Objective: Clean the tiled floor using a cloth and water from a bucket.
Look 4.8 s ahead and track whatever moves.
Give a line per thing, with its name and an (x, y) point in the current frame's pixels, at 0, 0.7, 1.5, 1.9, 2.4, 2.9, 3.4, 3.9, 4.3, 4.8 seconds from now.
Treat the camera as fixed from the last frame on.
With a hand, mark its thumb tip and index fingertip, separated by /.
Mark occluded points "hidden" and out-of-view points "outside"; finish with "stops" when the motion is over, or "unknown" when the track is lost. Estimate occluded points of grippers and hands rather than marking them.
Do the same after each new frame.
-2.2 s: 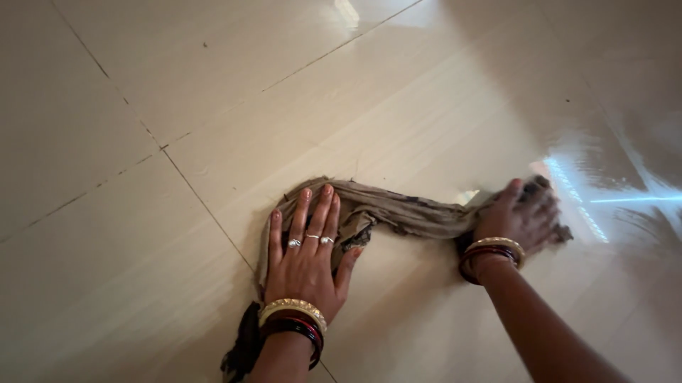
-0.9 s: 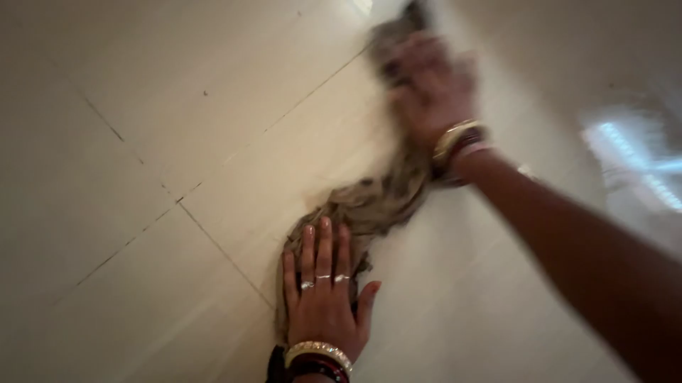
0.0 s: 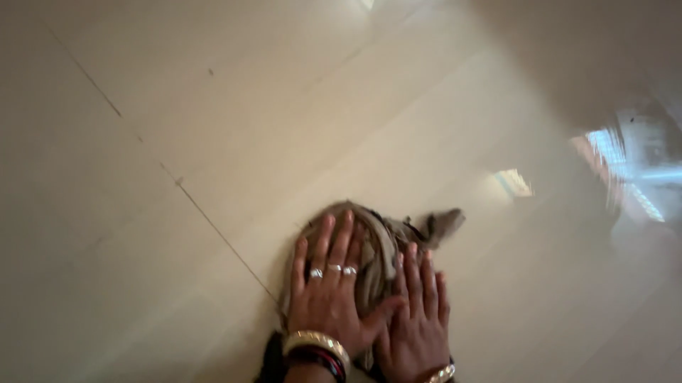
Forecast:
brown and black patterned cloth: (373, 255) (391, 264) (425, 227) (402, 218) (291, 211) (388, 186) (409, 142) (391, 298) (394, 289) (480, 216)
left hand: (404, 299)/(350, 227) (408, 295)/(356, 217) (391, 267)/(364, 207) (402, 262)/(366, 200) (382, 265)/(351, 211) (394, 249)/(358, 189) (400, 175)/(371, 114) (388, 316)/(357, 259) (390, 315)/(358, 254) (499, 265)/(476, 204)
right hand: (381, 310)/(407, 258) (448, 257)/(501, 228) (568, 199)/(634, 198) (457, 43)/(452, 49) (83, 292)/(32, 265) (470, 51)/(475, 23) (514, 121)/(553, 86) (456, 257)/(479, 218) (463, 223)/(490, 182) (598, 200)/(617, 165)

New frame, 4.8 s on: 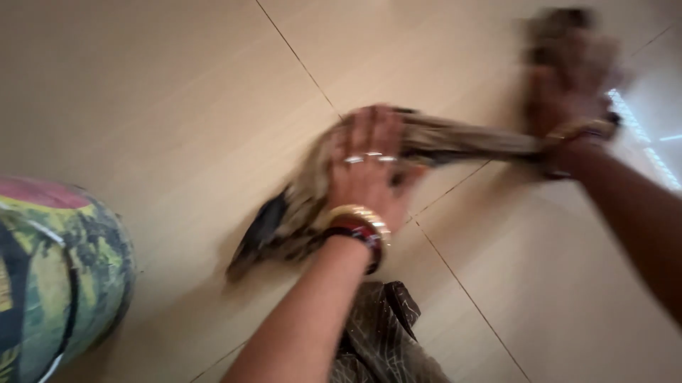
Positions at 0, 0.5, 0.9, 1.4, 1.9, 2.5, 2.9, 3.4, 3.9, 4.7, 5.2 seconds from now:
brown and black patterned cloth: (421, 138) (514, 252) (285, 209) (274, 132) (501, 227) (277, 143) (270, 136) (247, 163) (318, 156) (316, 207) hidden
left hand: (426, 170)/(398, 118) (524, 323)/(538, 282) (257, 221)/(251, 172) (338, 144)/(313, 94) (518, 300)/(531, 257) (251, 121)/(210, 78) (254, 131)/(197, 80) (263, 210)/(223, 157) (385, 174)/(364, 128) (298, 215)/(274, 166) unknown
right hand: (541, 103)/(556, 62) (626, 298)/(676, 284) (282, 245)/(305, 166) (382, 102)/(416, 30) (572, 288)/(651, 277) (343, 121)/(369, 61) (355, 98)/(420, 59) (259, 229)/(249, 163) (401, 165)/(412, 102) (357, 280)/(359, 220) unknown

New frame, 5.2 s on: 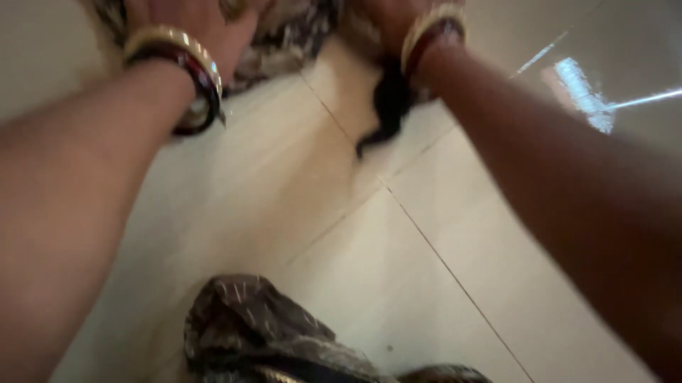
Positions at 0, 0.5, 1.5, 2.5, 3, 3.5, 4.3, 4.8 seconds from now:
brown and black patterned cloth: hidden hidden (309, 195) (288, 10) (324, 144) (355, 216) (378, 45) (400, 64)

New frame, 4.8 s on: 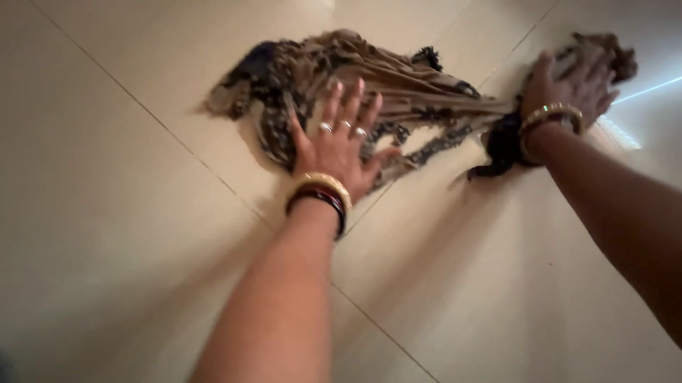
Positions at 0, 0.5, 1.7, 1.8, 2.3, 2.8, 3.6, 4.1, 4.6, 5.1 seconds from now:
brown and black patterned cloth: (405, 101) (434, 228) (218, 241) (250, 234) (292, 249) (288, 240) (238, 186) (267, 207) (286, 225) (258, 213)
left hand: (393, 146)/(378, 90) (424, 307)/(421, 244) (246, 286)/(217, 272) (273, 296)/(245, 255) (285, 306)/(267, 247) (280, 281)/(242, 224) (285, 279)/(274, 248) (275, 269)/(249, 224) (268, 258)/(241, 215) (272, 256)/(237, 212)
right hand: (550, 53)/(600, 45) (588, 259)/(646, 279) (259, 264)/(270, 184) (336, 226)/(365, 163) (445, 220)/(488, 185) (454, 207)/(493, 173) (88, 181)/(82, 128) (295, 129)/(294, 103) (364, 195)/(412, 169) (279, 188)/(305, 136)

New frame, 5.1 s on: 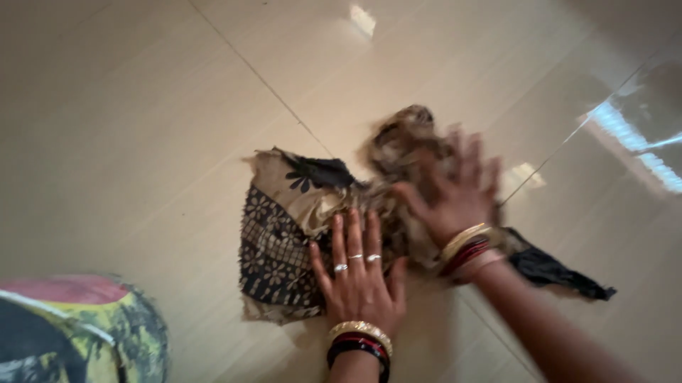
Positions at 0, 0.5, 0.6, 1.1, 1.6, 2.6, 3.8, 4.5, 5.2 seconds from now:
brown and black patterned cloth: (378, 213) (414, 245) (414, 245) (409, 221) (344, 189) (390, 212) (409, 199) (338, 196) (388, 219)
left hand: (396, 259)/(366, 210) (410, 258)/(373, 208) (410, 257)/(373, 206) (416, 254)/(372, 201) (415, 259)/(369, 208) (394, 247)/(365, 191) (414, 230)/(355, 178) (414, 232)/(365, 185) (410, 231)/(357, 183)
right hand: (399, 189)/(427, 138) (599, 243)/(667, 253) (601, 239)/(669, 258) (474, 90)/(537, 66) (253, 180)/(240, 136) (402, 174)/(425, 132) (570, 167)/(625, 167) (341, 171)/(342, 141) (428, 187)/(457, 149)

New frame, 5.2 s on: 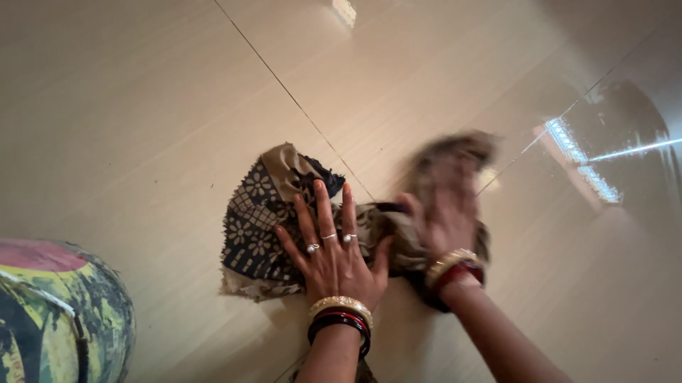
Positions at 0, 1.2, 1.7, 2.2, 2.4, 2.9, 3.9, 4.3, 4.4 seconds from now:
brown and black patterned cloth: (368, 223) (385, 223) (319, 139) (305, 16) (320, 39) (368, 218) (505, 182) (601, 326) (589, 330)
left hand: (389, 237)/(342, 184) (377, 240)/(345, 191) (323, 163)/(306, 94) outside (312, 96)/(307, 54) (348, 280)/(339, 236) (379, 271)/(348, 213) (383, 260)/(348, 202) (383, 259)/(347, 201)
right hand: (408, 195)/(437, 161) (513, 261)/(570, 251) (331, 173)/(340, 131) outside/(323, 10) (335, 69)/(355, 27) (376, 299)/(389, 261) (482, 141)/(489, 112) (614, 308)/(636, 303) (568, 320)/(605, 303)

